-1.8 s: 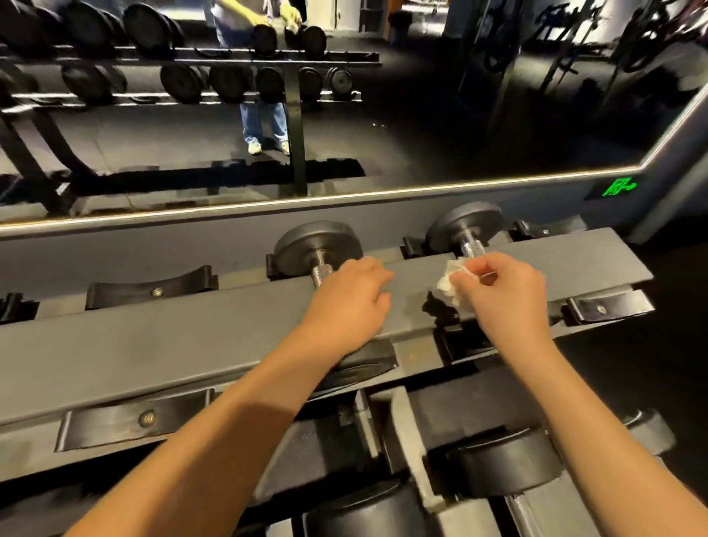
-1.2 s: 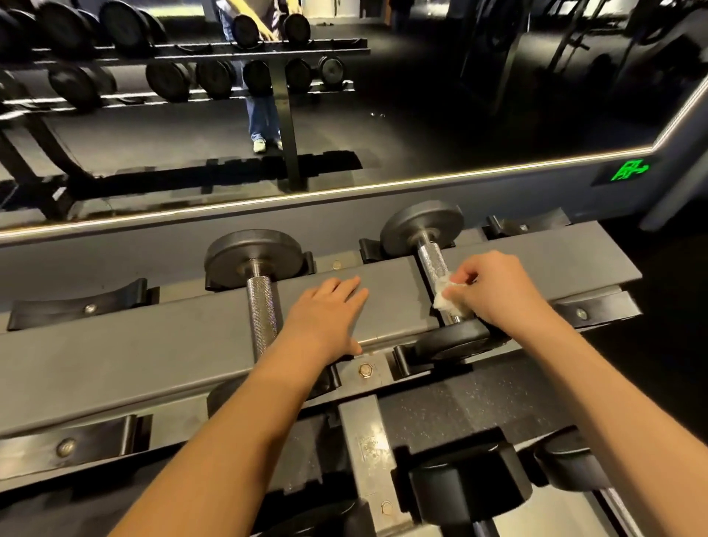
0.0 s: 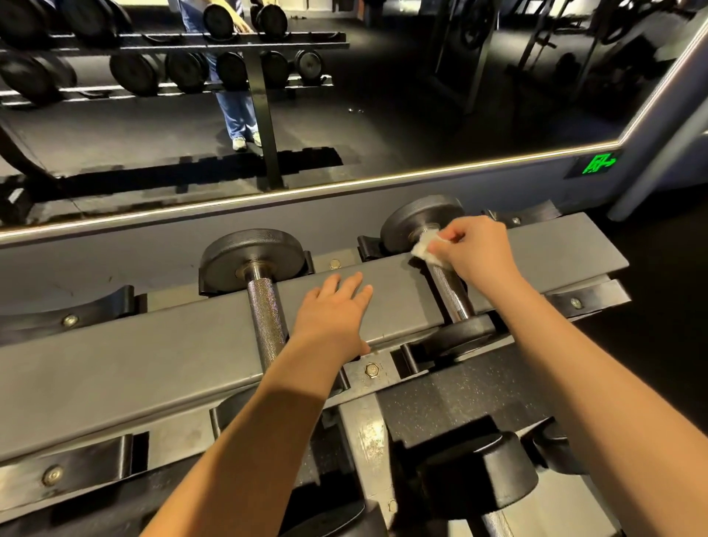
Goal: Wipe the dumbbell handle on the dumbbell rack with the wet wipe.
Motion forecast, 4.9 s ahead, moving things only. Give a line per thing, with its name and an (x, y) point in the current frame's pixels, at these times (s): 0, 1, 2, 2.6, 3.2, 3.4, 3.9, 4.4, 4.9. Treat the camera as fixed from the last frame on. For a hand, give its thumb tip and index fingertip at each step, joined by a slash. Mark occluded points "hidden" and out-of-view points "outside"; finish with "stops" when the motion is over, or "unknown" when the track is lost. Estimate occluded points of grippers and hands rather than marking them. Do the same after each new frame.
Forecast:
white wet wipe: (426, 246) (420, 260) (446, 293) (418, 249) (464, 279) (506, 318) outside (498, 511) (497, 527)
left hand: (370, 339)/(371, 273) (372, 339)/(372, 272) (372, 339)/(373, 272) (372, 340)/(372, 274) (379, 325)/(374, 309) (432, 385)/(433, 368) (445, 531)/(449, 478) (459, 529)/(481, 473) (457, 528)/(480, 479)
right hand: (435, 239)/(434, 246) (434, 259)/(438, 247) (460, 286)/(460, 286) (426, 240)/(429, 242) (472, 271)/(473, 272) (514, 313)/(512, 308) outside (504, 503)/(502, 512) (504, 525)/outside

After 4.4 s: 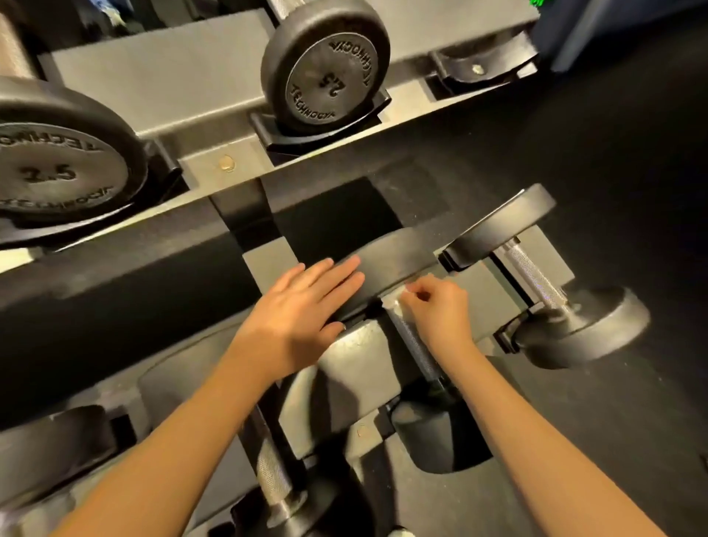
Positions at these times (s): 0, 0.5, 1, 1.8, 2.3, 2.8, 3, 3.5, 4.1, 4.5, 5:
white wet wipe: (398, 301) (397, 314) (423, 366) (385, 319) (380, 314) (394, 338) (415, 377) (420, 375) (405, 325) (390, 304) (438, 343)
left hand: (349, 314)/(366, 256) (348, 315)/(362, 259) (341, 322)/(361, 265) (344, 314)/(360, 260) (343, 315)/(360, 260) (344, 317)/(361, 262) (343, 316)/(361, 262) (343, 316)/(361, 260) (346, 312)/(363, 258) (344, 315)/(360, 260) (365, 336)/(374, 292)
right hand: (404, 294)/(402, 301) (405, 311)/(406, 320) (434, 363)/(434, 363) (404, 323)/(401, 321) (391, 317)/(395, 318) (403, 336)/(407, 334) (432, 367)/(428, 363) (436, 368)/(425, 363) (419, 325)/(417, 331) (396, 307)/(403, 313) (457, 346)/(450, 340)

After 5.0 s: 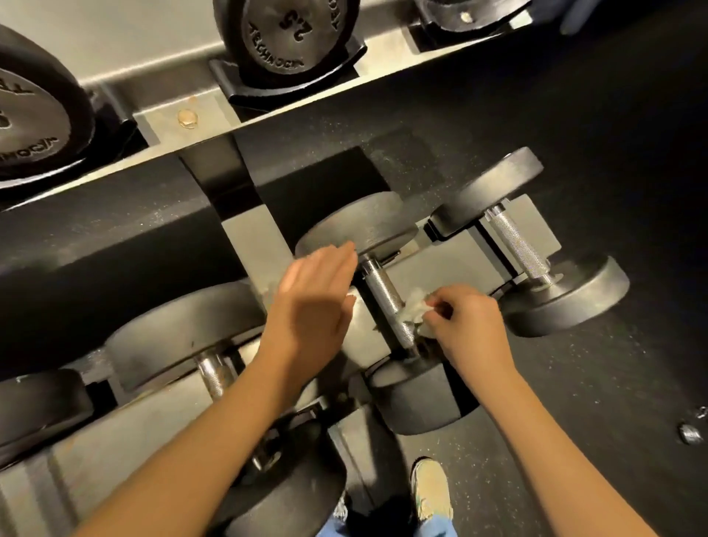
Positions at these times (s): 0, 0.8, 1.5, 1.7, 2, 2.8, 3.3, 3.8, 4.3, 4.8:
white wet wipe: (416, 310) (515, 247) (494, 220) (511, 246) (492, 214) (496, 219) (507, 230) (503, 221) (497, 215) (503, 217)
left hand: (340, 302)/(349, 258) (446, 299)/(431, 275) (448, 300)/(434, 271) (450, 303)/(438, 273) (450, 301)/(435, 272) (452, 297)/(434, 269) stops
right hand: (435, 313)/(427, 307) (540, 240)/(532, 240) (512, 214)/(512, 227) (529, 241)/(526, 244) (509, 207)/(501, 211) (512, 212)/(510, 219) (526, 223)/(524, 227) (527, 217)/(512, 223) (509, 209)/(504, 217) (513, 216)/(520, 226)

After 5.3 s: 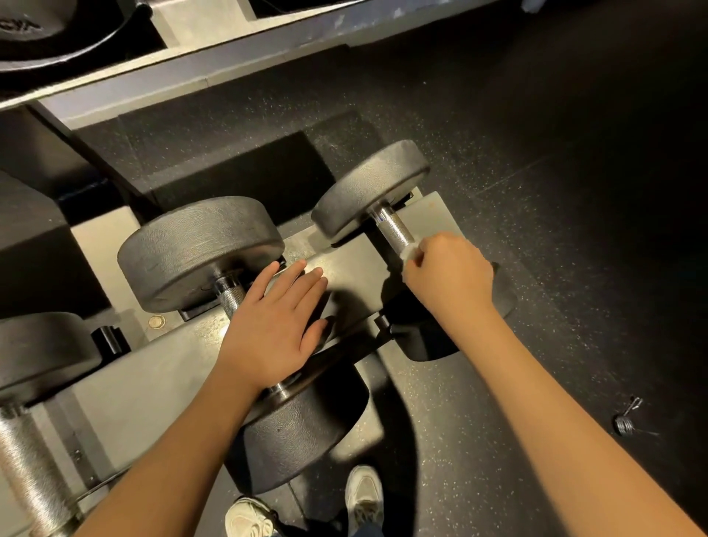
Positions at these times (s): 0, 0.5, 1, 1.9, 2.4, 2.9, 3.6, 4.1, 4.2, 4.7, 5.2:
white wet wipe: (409, 252) (424, 293) (376, 223) (397, 268) (227, 302) (234, 318) (231, 323) (230, 328) (215, 302) (227, 330) (231, 335)
left hand: (319, 316)/(313, 282) (319, 317)/(312, 283) (319, 319)/(313, 285) (292, 311)/(290, 289) (156, 396)/(154, 351) (118, 451)/(114, 397) (106, 483)/(105, 437) (102, 484)/(102, 441) (99, 486)/(101, 441) (96, 486)/(95, 444) (79, 486)/(92, 457)
right hand: (418, 248)/(429, 260) (435, 269)/(439, 262) (391, 211)/(385, 216) (412, 267)/(409, 262) (232, 300)/(226, 307) (247, 313)/(242, 328) (251, 306)/(248, 315) (247, 312)/(247, 314) (230, 294)/(233, 297) (239, 317)/(238, 309) (248, 322)/(244, 310)

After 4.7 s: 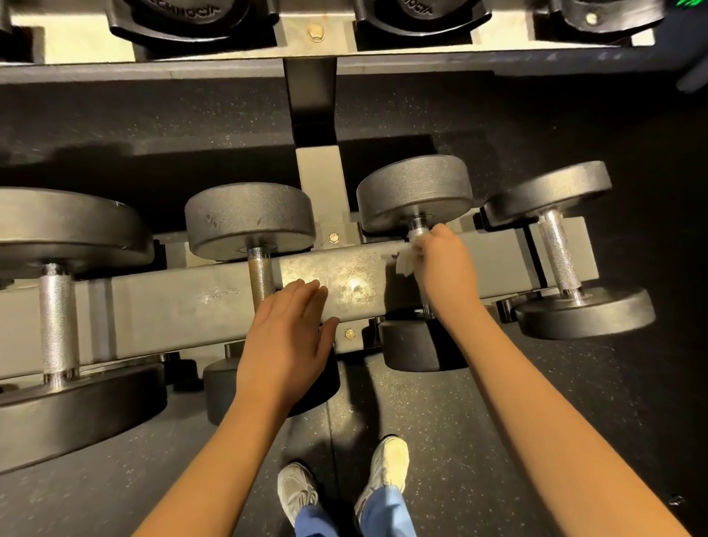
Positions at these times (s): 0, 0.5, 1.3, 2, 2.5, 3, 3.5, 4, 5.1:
white wet wipe: (407, 258) (407, 263) (267, 310) (250, 288) (254, 303) (257, 314) (265, 288) (271, 315) (184, 331)
left hand: (333, 316)/(318, 294) (328, 310)/(312, 303) (258, 296)/(270, 298) (253, 285)/(249, 294) (252, 297)/(244, 311) (260, 306)/(246, 327) (256, 288)/(264, 281) (252, 316)/(271, 309) (164, 326)/(180, 320)
right hand: (423, 250)/(420, 246) (427, 257)/(423, 248) (281, 311)/(271, 293) (271, 305)/(282, 300) (279, 309)/(280, 309) (286, 314)/(279, 332) (289, 315)/(280, 333) (291, 314)/(281, 324) (256, 321)/(257, 327)

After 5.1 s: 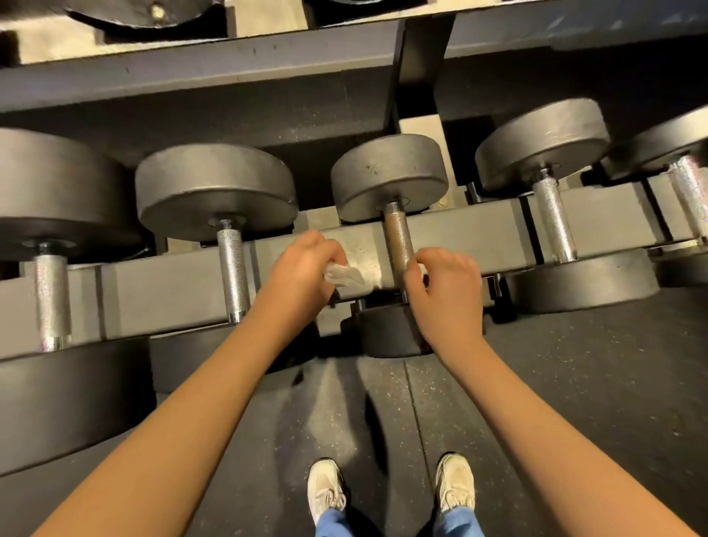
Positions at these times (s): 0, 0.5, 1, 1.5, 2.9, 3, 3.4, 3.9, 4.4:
white wet wipe: (344, 277) (222, 264) (218, 254) (225, 238) (229, 285) (229, 263) (242, 276) (246, 296) (238, 287)
left hand: (326, 272)/(340, 266) (207, 265)/(225, 258) (212, 252)/(215, 238) (210, 233)/(216, 228) (218, 282)/(221, 284) (217, 262)/(219, 263) (223, 273)/(235, 275) (229, 290)/(238, 295) (228, 280)/(235, 285)
right hand: (414, 263)/(409, 272) (260, 268)/(248, 275) (253, 271)/(247, 283) (251, 271)/(259, 258) (252, 275)/(248, 279) (251, 277)/(247, 281) (256, 276)/(252, 276) stops

